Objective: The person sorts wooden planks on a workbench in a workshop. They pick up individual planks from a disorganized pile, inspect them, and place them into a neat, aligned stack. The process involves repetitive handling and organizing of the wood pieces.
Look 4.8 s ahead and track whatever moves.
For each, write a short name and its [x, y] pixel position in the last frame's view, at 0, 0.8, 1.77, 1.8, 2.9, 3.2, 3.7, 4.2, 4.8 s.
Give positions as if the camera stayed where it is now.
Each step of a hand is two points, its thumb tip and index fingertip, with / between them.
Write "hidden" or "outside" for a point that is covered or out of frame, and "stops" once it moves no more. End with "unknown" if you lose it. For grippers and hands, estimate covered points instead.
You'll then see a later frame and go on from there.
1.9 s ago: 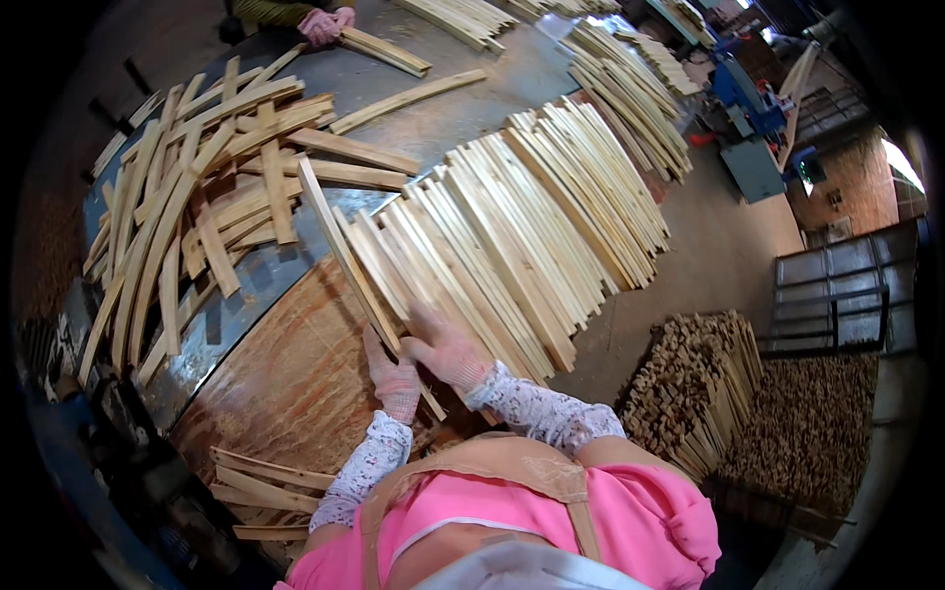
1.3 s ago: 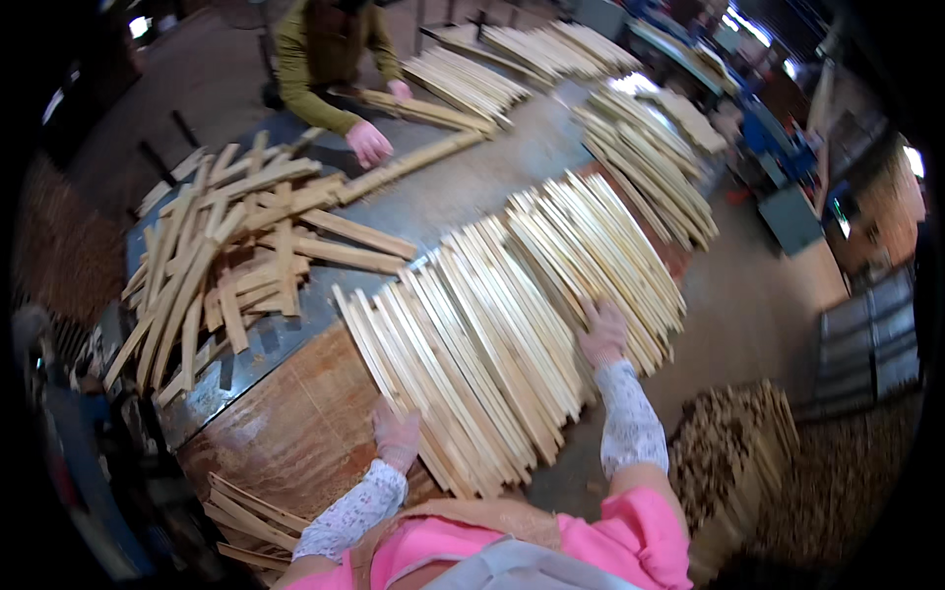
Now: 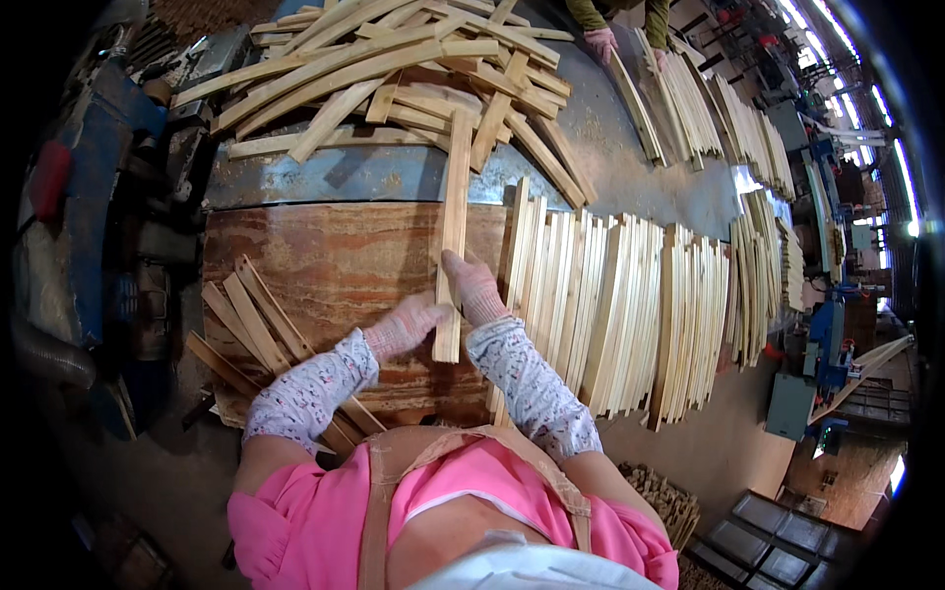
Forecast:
pale wooden plank: [453, 236] [576, 299] [537, 327] [555, 326] [489, 290] [553, 293] [590, 323] [589, 331] [589, 331]
wooden plank with dark knot: hidden [384, 232] [494, 294] [494, 294] [494, 294] [494, 294] [494, 294] [494, 294] hidden
light wooden plank: hidden [351, 163] [351, 163] [351, 163] [401, 293] [459, 292] [455, 288] [478, 307] [499, 309]
left hand: [440, 296]/[443, 288] [382, 312]/[389, 316] [395, 167]/[409, 180] [386, 150]/[401, 161] [412, 300]/[427, 297] [447, 332]/[425, 293] [461, 344]/[449, 296] [475, 340]/[462, 298] [497, 348]/[491, 322]
right hand: [450, 259]/[454, 248] [553, 344]/[575, 328] [539, 347]/[529, 344] [548, 347]/[547, 344] [468, 373]/[488, 340] [553, 391]/[567, 386] [575, 382]/[624, 378] [572, 383]/[615, 368] [507, 370]/[535, 345]

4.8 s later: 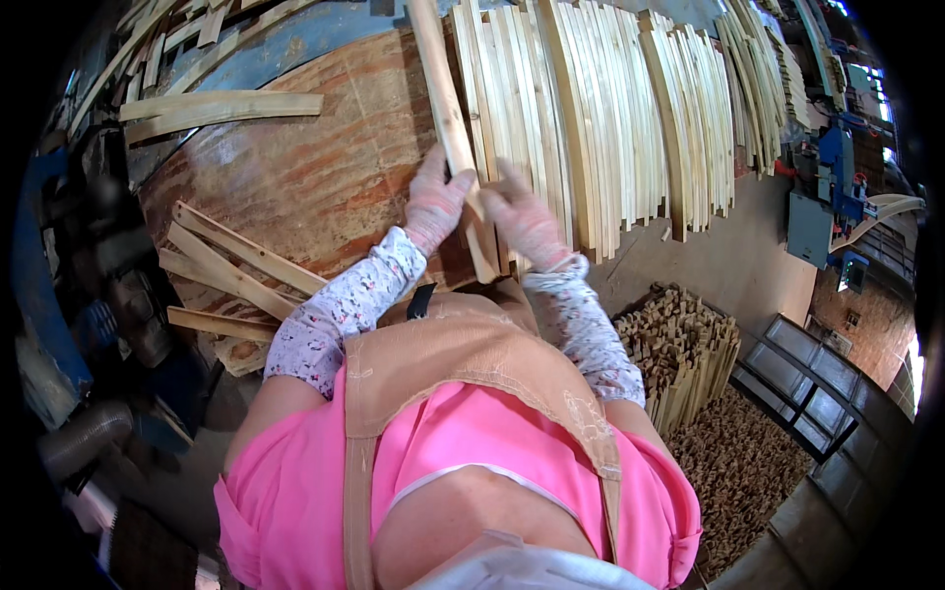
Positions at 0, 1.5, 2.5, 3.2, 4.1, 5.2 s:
wooden plank with dark knot: hidden [295, 242] [277, 331] hidden hidden hidden
pale curved wooden plank: [222, 102] [222, 102] [222, 102] [222, 102] [222, 102] [441, 110]
small bunch of curved planks: [236, 265] [271, 295] [256, 285] [256, 285] [223, 243] [199, 241]
left hand: [464, 173]/[450, 147] [279, 317]/[231, 320] [316, 340]/[317, 338] [272, 378]/[253, 392] [259, 277]/[221, 280] [283, 137]/[254, 115]
right hand: [481, 193]/[509, 157] [368, 249]/[355, 238] [365, 348]/[354, 338] [394, 290]/[380, 270] [269, 206]/[248, 167] [485, 141]/[491, 122]

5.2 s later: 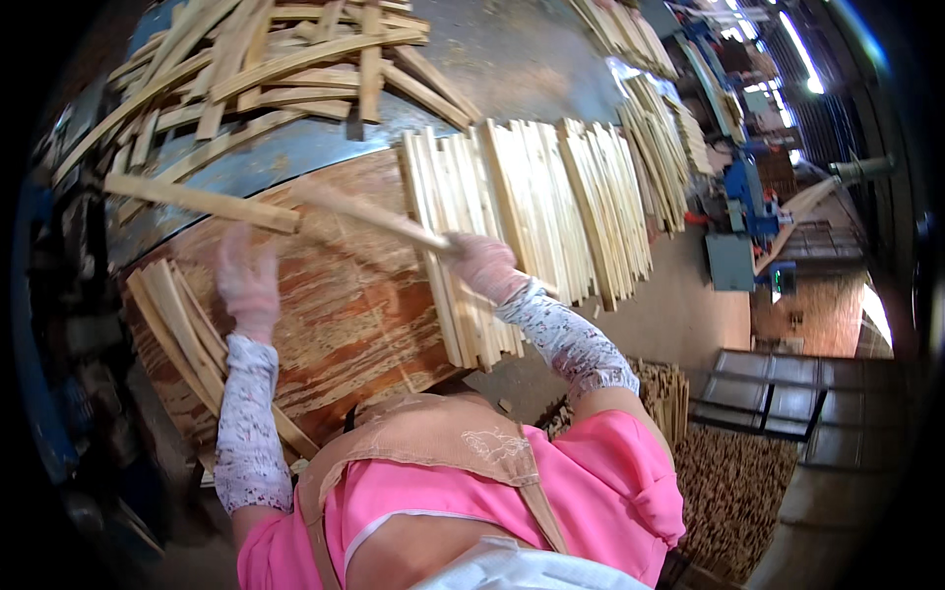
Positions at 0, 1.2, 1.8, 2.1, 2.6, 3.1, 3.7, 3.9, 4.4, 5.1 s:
pale wooden plank: [201, 202] [344, 242] hidden hidden hidden hidden hidden hidden hidden hidden
yellowish wooden plank: [371, 59] [371, 59] [373, 56] [374, 67] [383, 164] [462, 199] [502, 232] [490, 233] [478, 210] [495, 201]
long curved wooden plank: [316, 56] [316, 56] [316, 56] [316, 56] [336, 121] [346, 226] [424, 260] stops
left hand: [279, 248]/[252, 221] [408, 351]/[399, 333] [397, 138]/[369, 107] [375, 151]/[355, 134] [309, 118]/[321, 91] [363, 224]/[341, 207] [422, 282]/[411, 262] [417, 288]/[411, 271] [408, 295]/[401, 277] [412, 127]/[418, 105]
right hand: [451, 260]/[452, 243] [358, 275]/[358, 259] [520, 275]/[540, 247] [461, 233]/[469, 213] [384, 189]/[386, 176] [472, 205]/[458, 188] [513, 248]/[488, 234] [505, 255]/[480, 243] [480, 283]/[510, 254] [513, 290]/[536, 267]

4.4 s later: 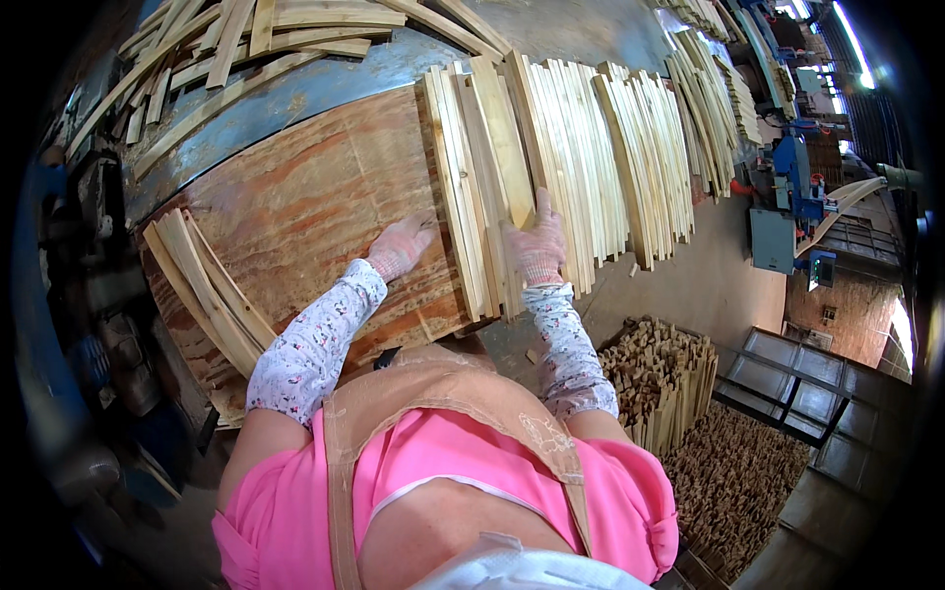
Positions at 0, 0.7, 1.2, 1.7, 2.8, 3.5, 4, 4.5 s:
yellowish wooden plank: [505, 145] [525, 136] [525, 136] hidden hidden hidden hidden hidden
pair of wooden planks: [445, 5] [445, 5] outside outside [382, 180] [448, 176] [448, 176] hidden
long curved wooden plank: [222, 99] [222, 99] [222, 99] [222, 99] [222, 99] [219, 109] [305, 172] [432, 158]
light wooden plank: hidden [240, 16] [240, 16] [240, 16] [240, 16] [240, 16] [240, 16] [257, 8]
left hand: [430, 233]/[424, 214] [434, 62]/[441, 39] [439, 15]/[451, 13] outside [341, 92]/[368, 91] [250, 101]/[234, 82] [318, 127]/[310, 150] [265, 62]/[244, 48]
right hand: [507, 223]/[541, 194] [543, 232]/[569, 210] [538, 234]/[565, 210] [486, 171]/[501, 145] [397, 237]/[402, 216] [534, 234]/[558, 209] [338, 158]/[328, 168] [437, 196]/[454, 174]

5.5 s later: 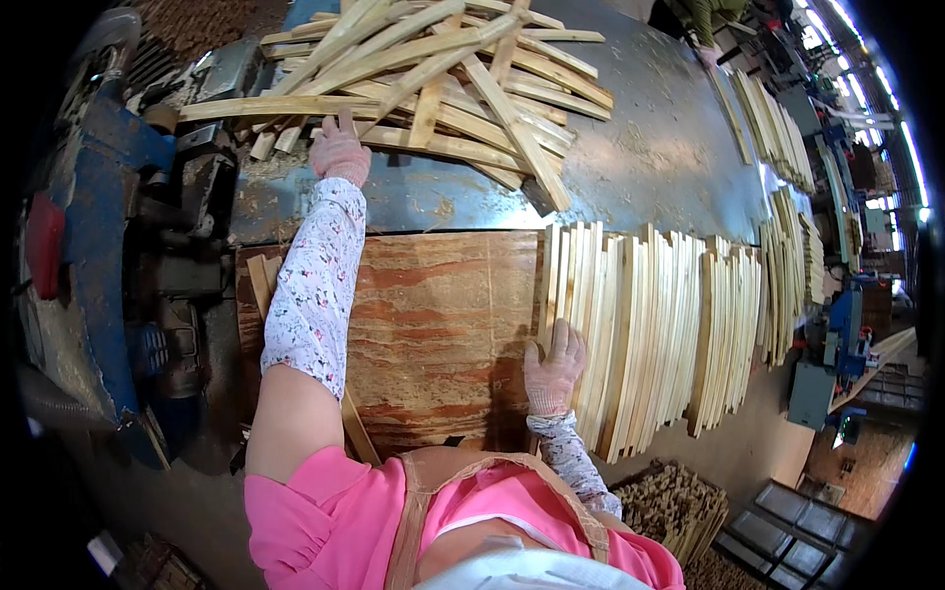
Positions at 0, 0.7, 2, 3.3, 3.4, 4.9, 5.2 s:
pale wooden plank: [428, 69] [490, 275] [530, 323] hidden hidden hidden hidden
yellowish wooden plank: [433, 86] [433, 86] [438, 155] [526, 295] [526, 295] [483, 341] [516, 342]
pale curved wooden plank: [517, 133] [517, 133] [517, 133] [494, 261] [487, 288] [461, 348] [467, 339]
thin curved wooden plank: hidden hidden hidden hidden hidden [470, 348] [503, 353]
left hand: [362, 149]/[339, 113] [353, 152]/[340, 156] [450, 248]/[441, 231] [510, 259]/[507, 238] [502, 280]/[497, 260] [476, 322]/[461, 297] [478, 319]/[469, 304]
right hand: [533, 344]/[559, 319] [482, 320]/[495, 303] [507, 308]/[526, 282] [508, 376]/[535, 353] [510, 376]/[535, 353] [475, 380]/[499, 346] [493, 387]/[512, 354]

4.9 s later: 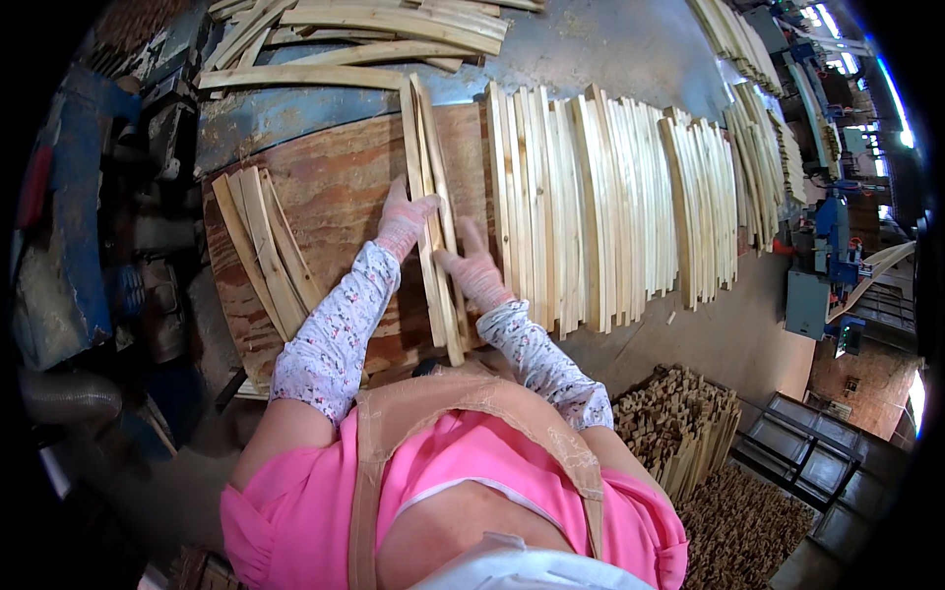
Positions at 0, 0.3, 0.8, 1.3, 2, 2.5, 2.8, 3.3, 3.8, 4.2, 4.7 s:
yellowish wooden plank: [446, 214] [476, 204] [512, 203] [508, 182] [443, 193] [464, 144] [503, 216] [667, 192] [668, 183] [666, 182] [676, 191]
pale curved wooden plank: [422, 218] [426, 207] [491, 225] hidden hidden hidden hidden hidden hidden hidden hidden
thin curved wooden plank: [434, 224] [466, 219] [500, 214] [425, 121] [432, 196] [456, 143] [486, 221] [661, 192] [663, 184] [660, 182] [671, 194]
left hand: [437, 197]/[420, 180] [437, 194]/[428, 185] [478, 207]/[476, 195] [434, 149]/[430, 119] [432, 184]/[430, 175] [407, 245]/[399, 218] [422, 215]/[446, 173] [497, 262]/[475, 234] [491, 262]/[459, 229] [486, 260]/[468, 230] [431, 88]/[422, 73]
right hand: [442, 251]/[463, 219] [460, 252]/[477, 224] [499, 275]/[517, 233] [521, 221]/[518, 204] [422, 231]/[450, 181] [436, 228]/[425, 184] [495, 234]/[491, 206] [659, 228]/[677, 222] [664, 225]/[683, 207] [666, 222]/[685, 205] [608, 221]/[624, 195]

